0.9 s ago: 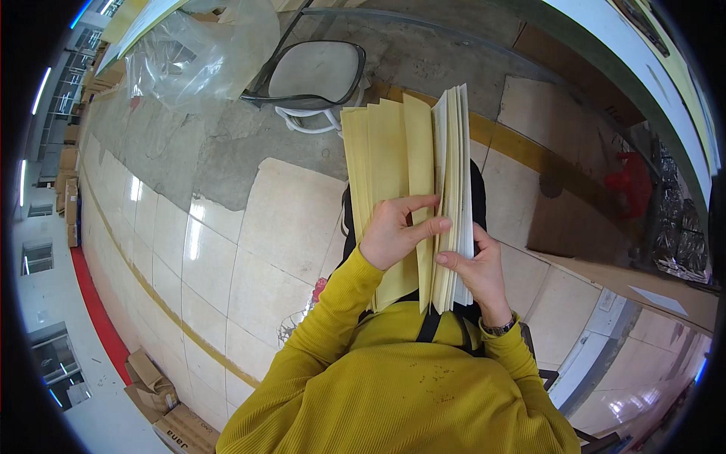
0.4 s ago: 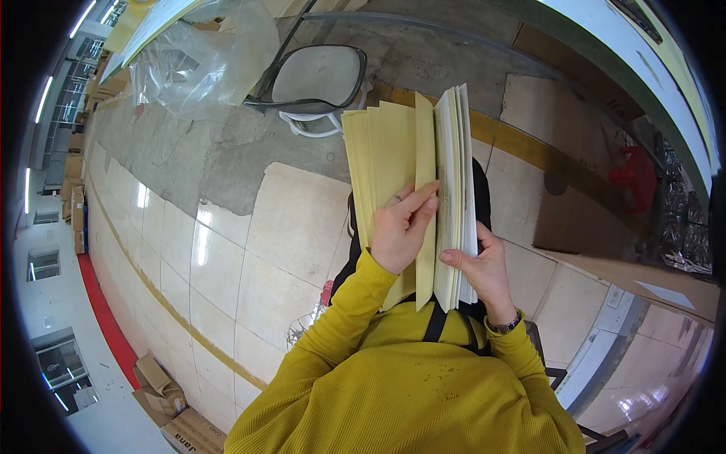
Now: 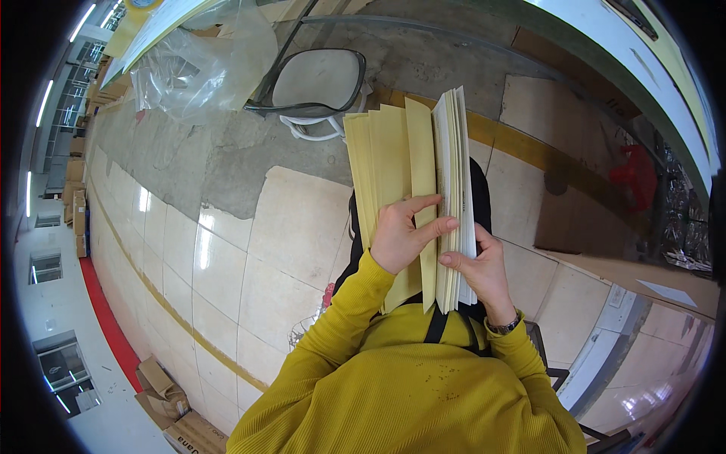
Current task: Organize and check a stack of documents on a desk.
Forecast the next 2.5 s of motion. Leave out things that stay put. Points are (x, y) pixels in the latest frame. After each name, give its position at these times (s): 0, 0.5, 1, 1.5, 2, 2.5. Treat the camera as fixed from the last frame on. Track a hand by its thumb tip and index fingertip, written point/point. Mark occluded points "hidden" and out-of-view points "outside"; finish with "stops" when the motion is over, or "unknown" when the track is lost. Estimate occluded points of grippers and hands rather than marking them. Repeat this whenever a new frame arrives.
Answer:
left hand: (452, 224)/(437, 199) (426, 202)/(422, 201) (451, 220)/(436, 199) (438, 212)/(427, 216) (430, 207)/(425, 193) (449, 221)/(437, 200)

